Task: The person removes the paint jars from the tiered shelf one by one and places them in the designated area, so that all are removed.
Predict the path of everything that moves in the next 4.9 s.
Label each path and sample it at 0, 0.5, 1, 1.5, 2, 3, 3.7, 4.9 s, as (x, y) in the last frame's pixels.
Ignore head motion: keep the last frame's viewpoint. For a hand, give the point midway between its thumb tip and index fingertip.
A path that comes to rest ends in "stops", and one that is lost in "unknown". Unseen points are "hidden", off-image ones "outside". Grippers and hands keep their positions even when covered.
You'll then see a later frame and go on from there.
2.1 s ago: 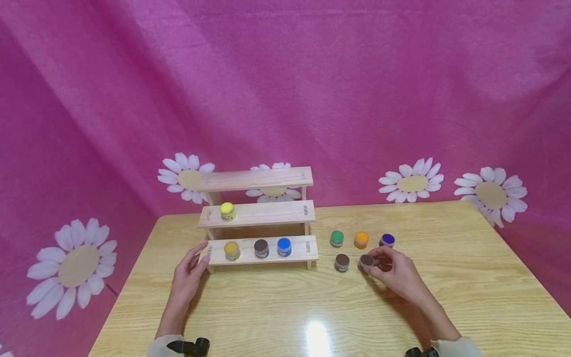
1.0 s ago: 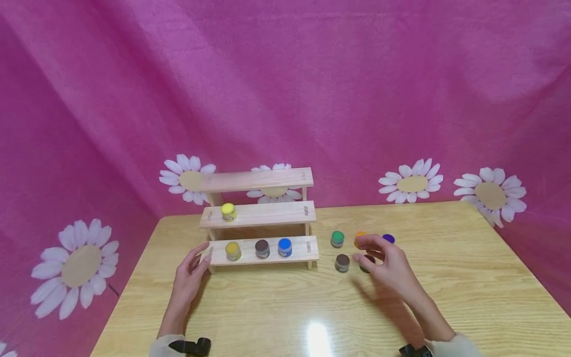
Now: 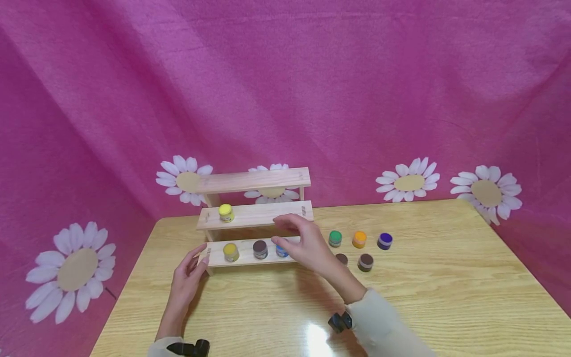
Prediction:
bright yellow paint jar: (226, 212) (226, 212) (226, 212) (226, 212) (230, 213) (266, 226) (302, 239) (379, 249)
right hand: (278, 228) (254, 217) (237, 211) (231, 210) (235, 212) (269, 225) (304, 237) (376, 247)

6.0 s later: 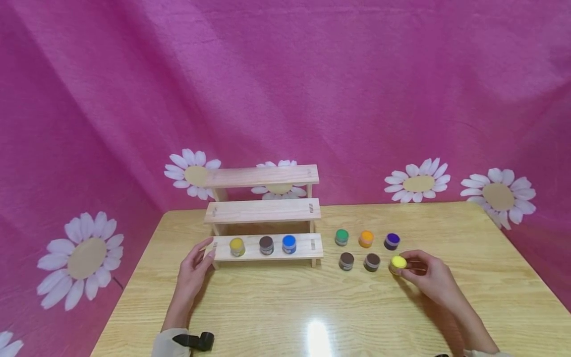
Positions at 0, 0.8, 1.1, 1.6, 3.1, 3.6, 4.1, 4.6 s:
blue paint jar: (289, 244) (289, 244) (289, 244) (289, 244) (290, 243) (301, 248) (320, 263) (339, 275)
right hand: (396, 261) (395, 249) (378, 247) (341, 246) (293, 238) (301, 244) (320, 258) (337, 270)

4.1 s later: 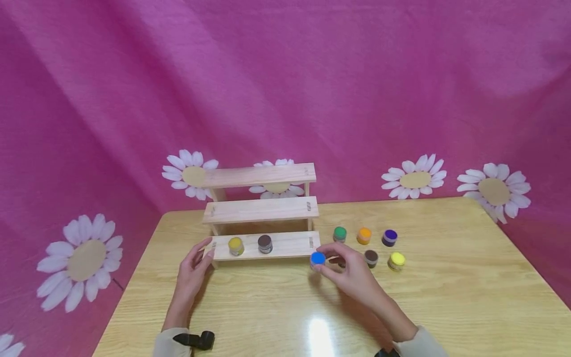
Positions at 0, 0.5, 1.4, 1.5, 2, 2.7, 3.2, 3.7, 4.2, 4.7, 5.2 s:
blue paint jar: (318, 261) (337, 272) (349, 281) stops
brown paint jar: (265, 244) (265, 244) (265, 244) (265, 244) (265, 244) (265, 244) (265, 244) (265, 244) (265, 243) (272, 244) (288, 252)
right hand: (318, 256) (335, 267) (347, 275) (347, 275) (350, 270) (323, 255) (291, 245) (275, 240) (269, 240) (275, 241) (290, 249)

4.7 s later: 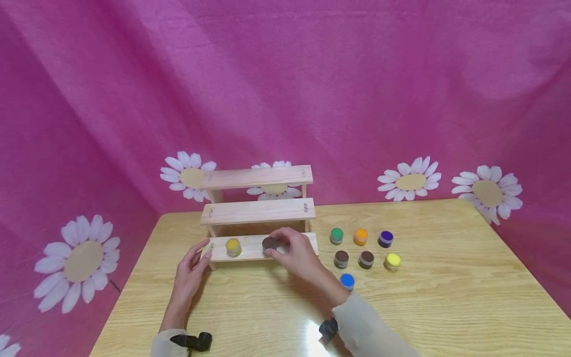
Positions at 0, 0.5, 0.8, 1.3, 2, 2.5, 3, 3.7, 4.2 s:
brown paint jar: (269, 245) (286, 253) (301, 259) (325, 267) (357, 275) (369, 281) stops
right hand: (272, 242) (287, 250) (302, 255) (324, 262) (355, 270) (365, 275) (370, 276) (363, 264) (332, 260)

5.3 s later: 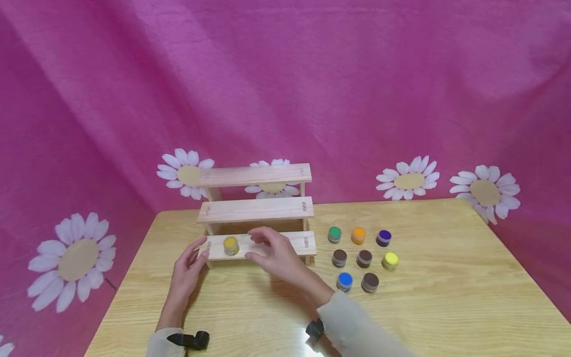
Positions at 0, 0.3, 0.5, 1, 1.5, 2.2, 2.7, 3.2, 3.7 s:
ochre paint jar: (231, 245) (231, 245) (231, 245) (233, 245) (249, 248) (282, 261) (314, 271) (349, 281) (384, 285)
right hand: (254, 242) (241, 241) (237, 241) (237, 242) (253, 245) (284, 258) (314, 268) (349, 276) (381, 278)

